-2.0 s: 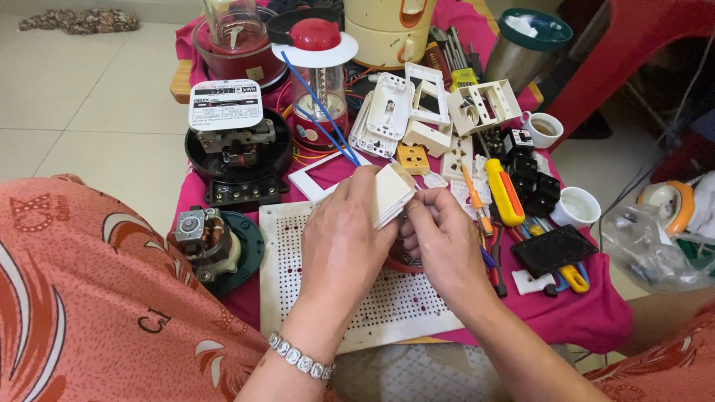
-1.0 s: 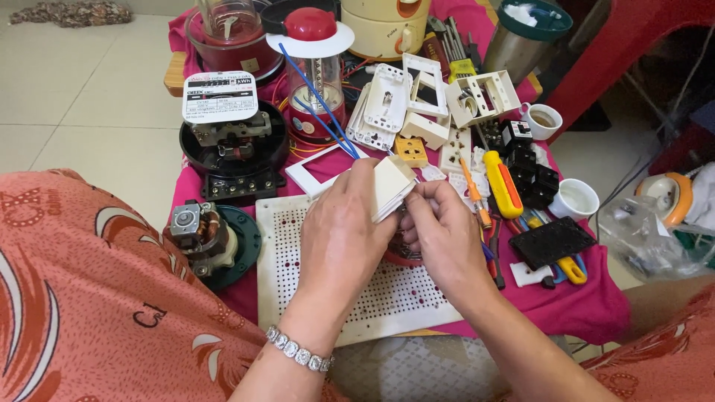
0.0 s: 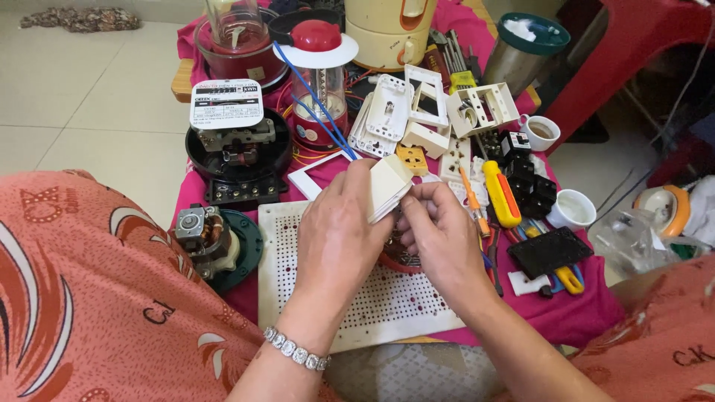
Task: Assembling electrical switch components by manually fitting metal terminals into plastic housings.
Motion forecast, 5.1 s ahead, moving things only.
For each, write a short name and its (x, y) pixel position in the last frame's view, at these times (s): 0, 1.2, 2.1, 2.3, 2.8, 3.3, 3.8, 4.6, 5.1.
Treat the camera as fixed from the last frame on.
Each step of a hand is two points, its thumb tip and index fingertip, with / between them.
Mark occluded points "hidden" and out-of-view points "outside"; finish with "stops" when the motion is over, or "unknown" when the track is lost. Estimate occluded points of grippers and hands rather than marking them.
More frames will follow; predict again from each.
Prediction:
left hand: (385, 217)/(375, 169) (381, 230)/(361, 175) (390, 224)/(380, 172) stops

